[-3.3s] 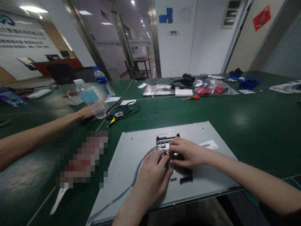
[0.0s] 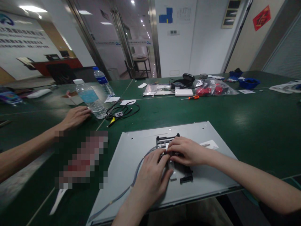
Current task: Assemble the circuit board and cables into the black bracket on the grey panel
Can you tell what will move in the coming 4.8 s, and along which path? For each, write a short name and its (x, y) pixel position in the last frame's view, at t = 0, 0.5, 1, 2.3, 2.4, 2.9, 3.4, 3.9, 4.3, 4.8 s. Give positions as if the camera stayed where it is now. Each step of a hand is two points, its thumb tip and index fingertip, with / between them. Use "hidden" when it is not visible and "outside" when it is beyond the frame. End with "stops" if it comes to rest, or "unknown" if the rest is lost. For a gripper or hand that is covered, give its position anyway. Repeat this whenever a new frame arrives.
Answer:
right hand: (173, 159)/(168, 155) (171, 159)/(169, 157) (174, 164)/(170, 158) (174, 170)/(168, 156) (175, 171)/(168, 156) (175, 173)/(168, 156) (173, 169)/(168, 156) (173, 165)/(169, 156) stops

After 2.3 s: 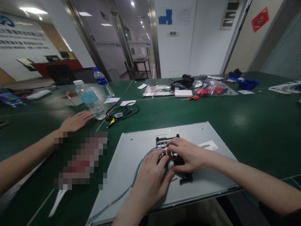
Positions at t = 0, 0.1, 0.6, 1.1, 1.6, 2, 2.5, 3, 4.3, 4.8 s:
right hand: (174, 171)/(168, 156) (174, 172)/(168, 156) (175, 173)/(167, 156) (173, 170)/(168, 157) (172, 166)/(168, 157) (172, 166)/(168, 157) (170, 166)/(169, 157) (173, 164)/(168, 157) stops

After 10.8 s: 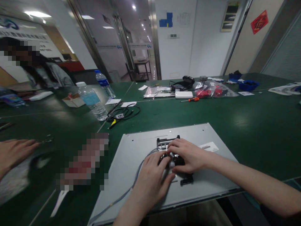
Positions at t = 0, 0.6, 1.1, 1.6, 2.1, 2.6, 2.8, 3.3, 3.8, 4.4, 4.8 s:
right hand: (175, 171)/(167, 156) (173, 166)/(167, 156) (173, 168)/(167, 156) (172, 167)/(166, 156) (173, 166)/(167, 156) (171, 166)/(167, 156) (171, 167)/(167, 156) (172, 164)/(168, 156) (174, 166)/(167, 156) (173, 172)/(166, 156) (173, 175)/(166, 156)

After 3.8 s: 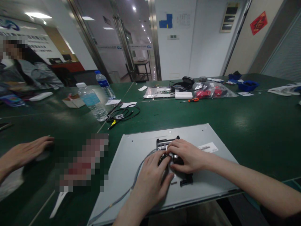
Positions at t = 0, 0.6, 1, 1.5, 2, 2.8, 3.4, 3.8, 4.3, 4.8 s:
right hand: (173, 167)/(166, 156) (173, 173)/(165, 156) (173, 176)/(165, 157) (171, 167)/(166, 157) (173, 170)/(166, 157) (171, 169)/(166, 157) (172, 170)/(166, 157) (171, 173)/(166, 157) (172, 168)/(166, 157) (174, 173)/(166, 157)

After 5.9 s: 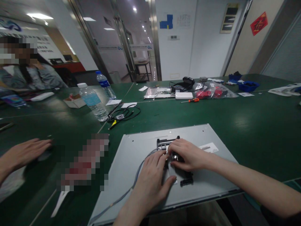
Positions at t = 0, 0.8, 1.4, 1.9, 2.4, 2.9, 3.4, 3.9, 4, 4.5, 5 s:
right hand: (173, 164)/(170, 158) (172, 167)/(169, 158) (172, 167)/(169, 158) (172, 167)/(169, 158) (172, 168)/(168, 158) (173, 169)/(168, 158) (173, 171)/(167, 156) (172, 172)/(167, 156) (171, 172)/(167, 156) (173, 167)/(167, 156) (173, 167)/(167, 156)

